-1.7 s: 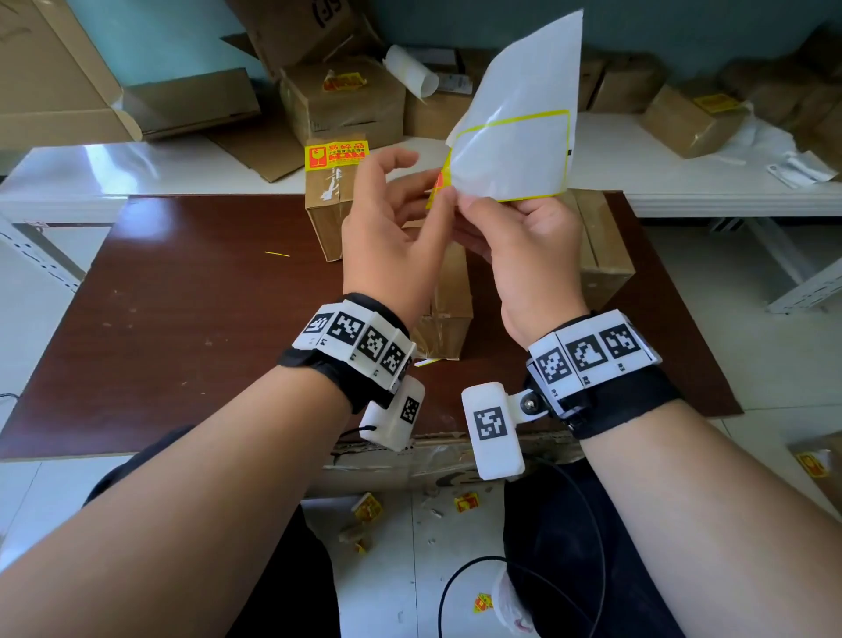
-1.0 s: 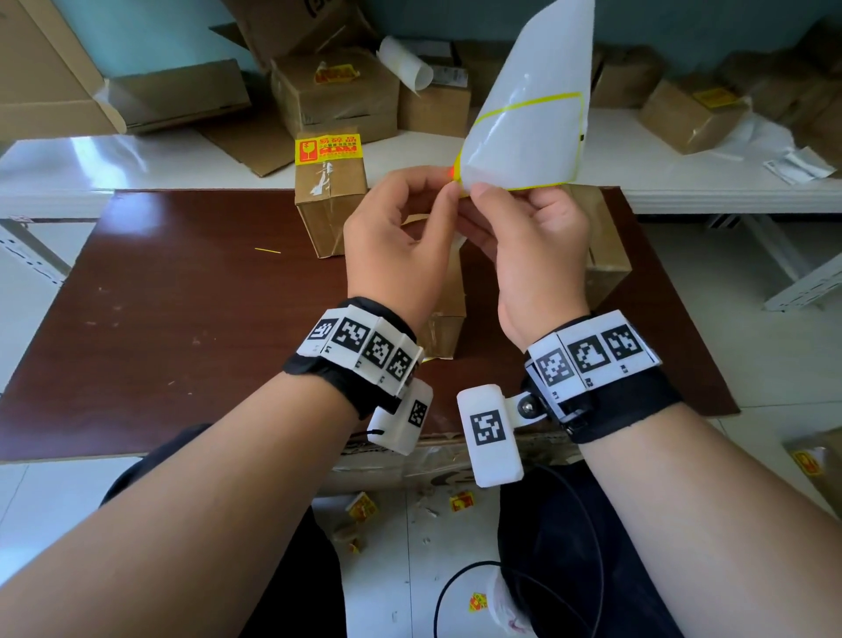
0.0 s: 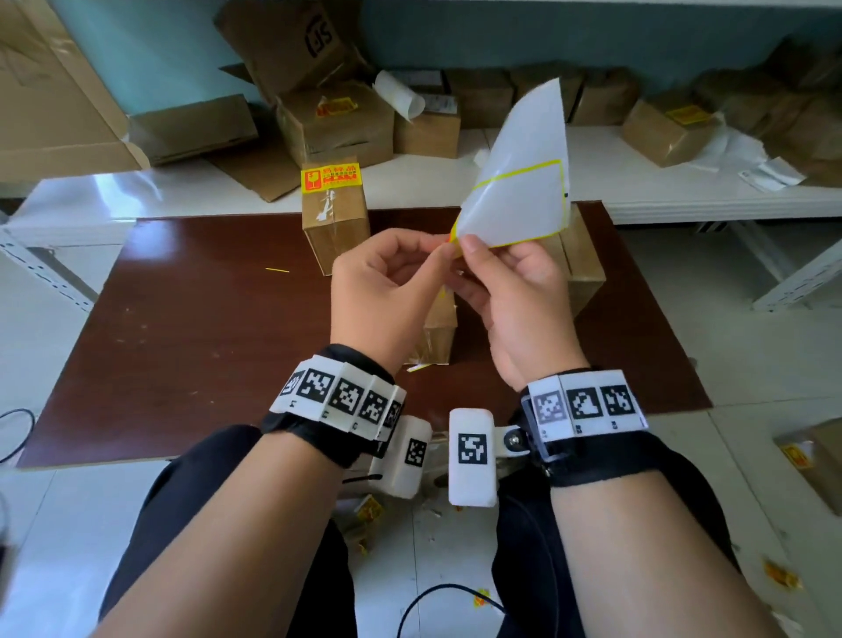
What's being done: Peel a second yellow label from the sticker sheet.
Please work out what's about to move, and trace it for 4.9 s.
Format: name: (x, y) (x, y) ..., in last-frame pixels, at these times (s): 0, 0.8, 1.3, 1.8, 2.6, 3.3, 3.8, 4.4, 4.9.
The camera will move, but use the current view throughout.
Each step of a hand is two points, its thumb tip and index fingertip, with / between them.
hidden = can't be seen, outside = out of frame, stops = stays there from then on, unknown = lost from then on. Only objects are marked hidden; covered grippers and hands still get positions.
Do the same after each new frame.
white sticker backing sheet: (520, 175) (488, 156) (479, 153) (484, 155) (485, 165) (490, 173) (486, 185) (477, 179) (463, 188)
left hand: (446, 251)/(441, 253) (434, 241)/(432, 241) (421, 237)/(415, 239) (415, 234)/(409, 236) (422, 233)/(420, 238) (423, 232)/(424, 237) (408, 230)/(413, 236) (414, 231)/(426, 238) (405, 239)/(422, 242)
right hand: (469, 245)/(463, 237) (449, 230)/(454, 220) (441, 233)/(441, 227) (440, 230)/(437, 230) (440, 233)/(434, 232) (435, 229)/(443, 221) (454, 227)/(465, 204) (458, 230)/(463, 208) (469, 224)/(462, 210)

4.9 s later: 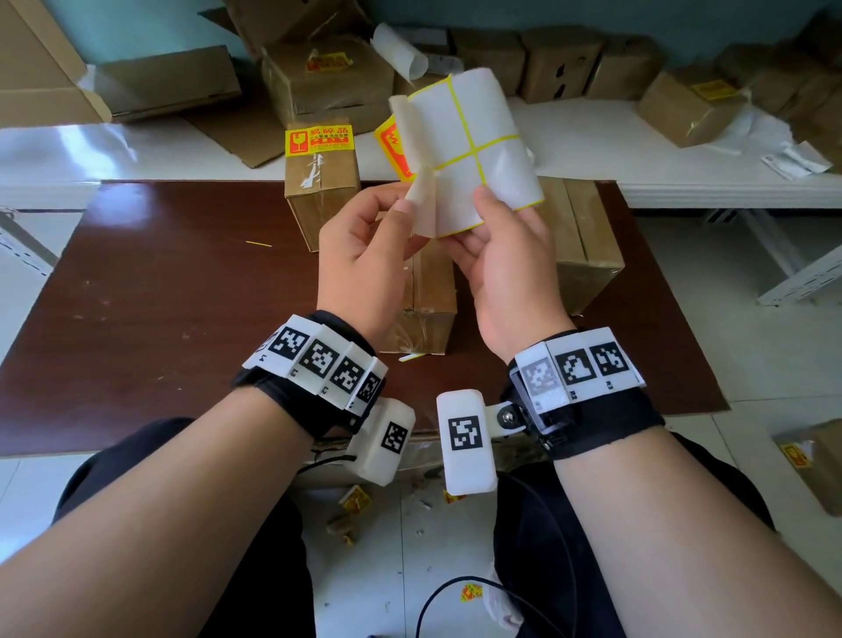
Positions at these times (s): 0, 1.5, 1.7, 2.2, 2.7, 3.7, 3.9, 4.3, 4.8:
white sticker backing sheet: (471, 151) (475, 165) (474, 165) (472, 165) (504, 161) (535, 216) (539, 209) (537, 214) (526, 228)
yellow fragile label: (422, 203) (411, 198) (407, 199) (398, 197) (383, 192) (402, 204) (406, 207) (406, 202) (400, 195)
left hand: (401, 209)/(421, 213) (387, 206)/(406, 214) (381, 207)/(399, 214) (369, 211)/(388, 213) (355, 206)/(375, 190) (373, 219)/(387, 205) (376, 223)/(387, 209) (374, 215)/(386, 207) (374, 206)/(392, 213)
right hand: (477, 195)/(469, 178) (489, 192)/(476, 182) (488, 190)/(475, 182) (489, 192)/(476, 181) (498, 190)/(504, 168) (547, 224)/(538, 210) (550, 220)/(549, 212) (556, 202)/(558, 218) (561, 190)/(563, 203)

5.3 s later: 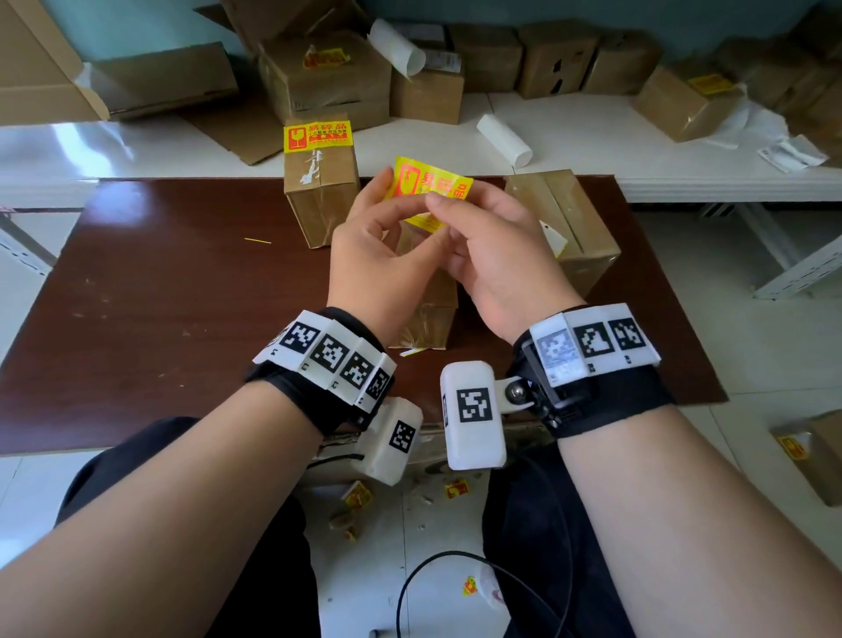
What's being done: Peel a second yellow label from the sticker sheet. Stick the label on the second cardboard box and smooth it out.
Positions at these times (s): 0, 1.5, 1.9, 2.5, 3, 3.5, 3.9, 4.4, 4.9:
white sticker backing sheet: (554, 239) hidden (468, 315) stops
yellow fragile label: (430, 188) (412, 197) (412, 204) (409, 208) (402, 205) (400, 211) (402, 225) (405, 235) (405, 237)
left hand: (448, 228)/(438, 201) (372, 198)/(373, 221) (381, 195)/(385, 220) (372, 204)/(371, 235) (365, 205)/(368, 230) (366, 209)/(367, 231) (368, 220)/(366, 242) (370, 231)/(367, 253) (374, 231)/(371, 253)
right hand: (429, 208)/(426, 192) (440, 197)/(448, 199) (435, 202)/(445, 207) (437, 203)/(445, 209) (434, 213)/(441, 199) (431, 213)/(449, 194) (427, 229)/(450, 220) (430, 242)/(451, 226) (429, 244)/(446, 226)

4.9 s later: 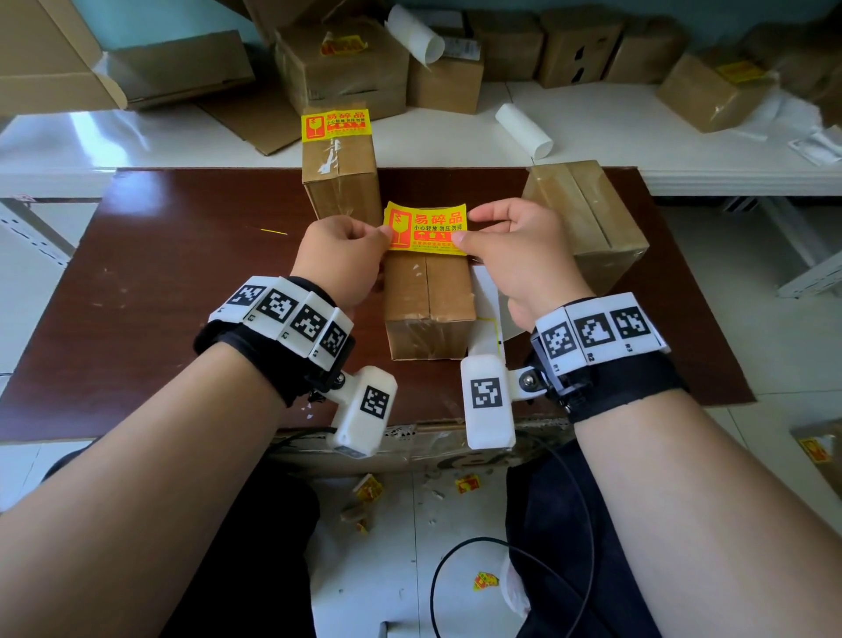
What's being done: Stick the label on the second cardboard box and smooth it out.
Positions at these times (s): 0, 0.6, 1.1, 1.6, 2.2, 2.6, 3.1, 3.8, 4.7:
left hand: (395, 222)/(391, 245) (391, 225)/(381, 245) (392, 227)/(381, 247) (396, 236)/(382, 250) stops
right hand: (450, 236)/(468, 217) (449, 235)/(475, 223) (449, 238)/(478, 227) (450, 242)/(479, 230) stops

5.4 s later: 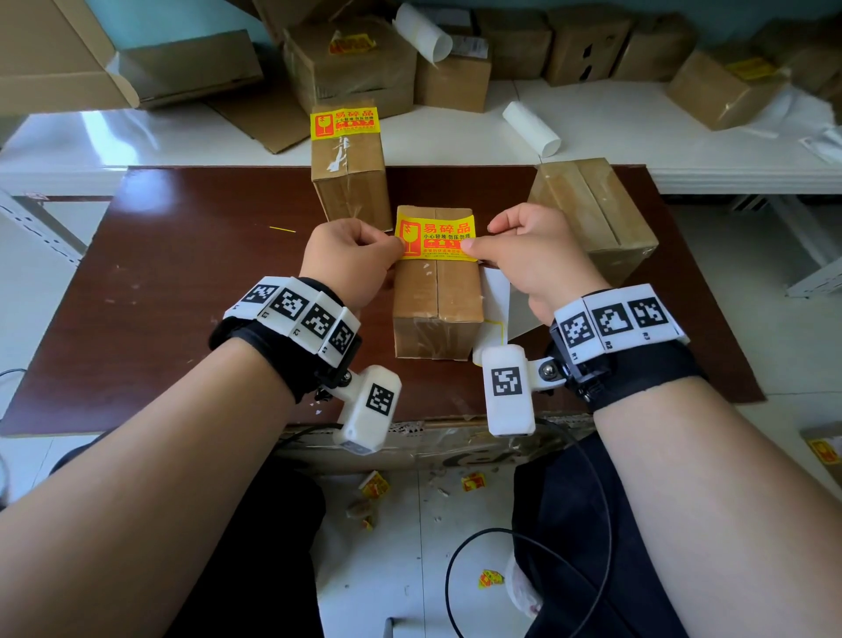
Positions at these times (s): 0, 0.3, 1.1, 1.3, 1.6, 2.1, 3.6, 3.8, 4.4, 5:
small taped cardboard box: (438, 284) (438, 284) (438, 284) (438, 284) (438, 284) (434, 252) stops
left hand: (402, 241)/(393, 252) (403, 239)/(394, 250) (403, 239)/(393, 245) (402, 242)/(387, 236) (400, 245)/(394, 238) (398, 228)/(401, 209) (427, 230)/(401, 184) (424, 229)/(401, 184) (421, 229)/(405, 186) (417, 229)/(412, 188)
right hand: (458, 244)/(487, 231) (458, 245)/(487, 232) (457, 244)/(488, 232) (453, 244)/(489, 231) (454, 243)/(488, 223) (457, 223)/(480, 176) (440, 232)/(468, 176) (439, 228)/(463, 164) (441, 223)/(465, 163) (442, 221)/(466, 164)

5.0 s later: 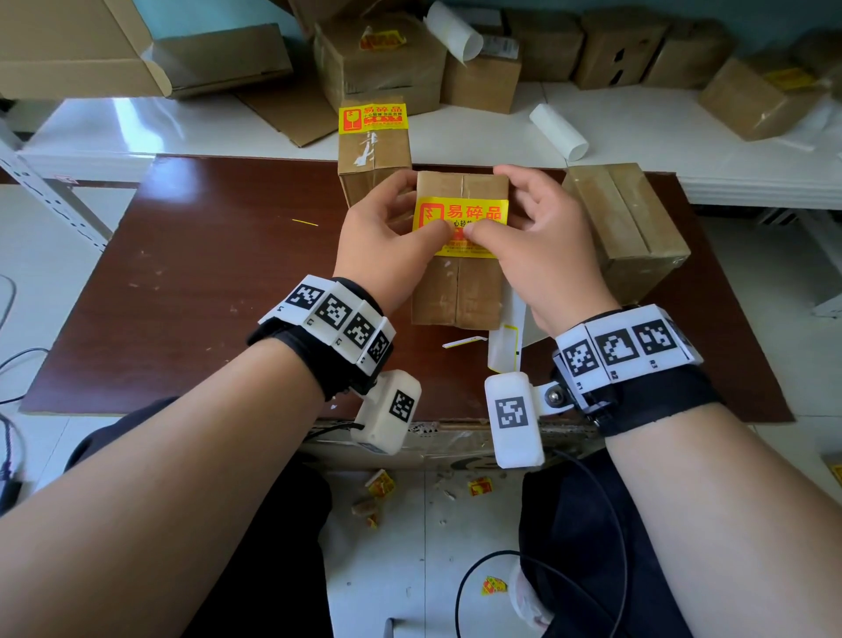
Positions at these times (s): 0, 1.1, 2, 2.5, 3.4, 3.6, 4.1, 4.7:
left hand: (444, 227)/(441, 186) (431, 218)/(446, 188) (418, 212)/(446, 188) (418, 205)/(448, 189) (414, 201)/(450, 187) (406, 204)/(444, 195) (448, 218)/(446, 189) (420, 260)/(437, 187)
right hand: (469, 220)/(496, 164) (479, 218)/(502, 164) (487, 209)/(500, 163) (497, 210)/(502, 165) (508, 205)/(497, 168) (509, 207)/(495, 171) (462, 221)/(492, 172) (494, 260)/(499, 178)

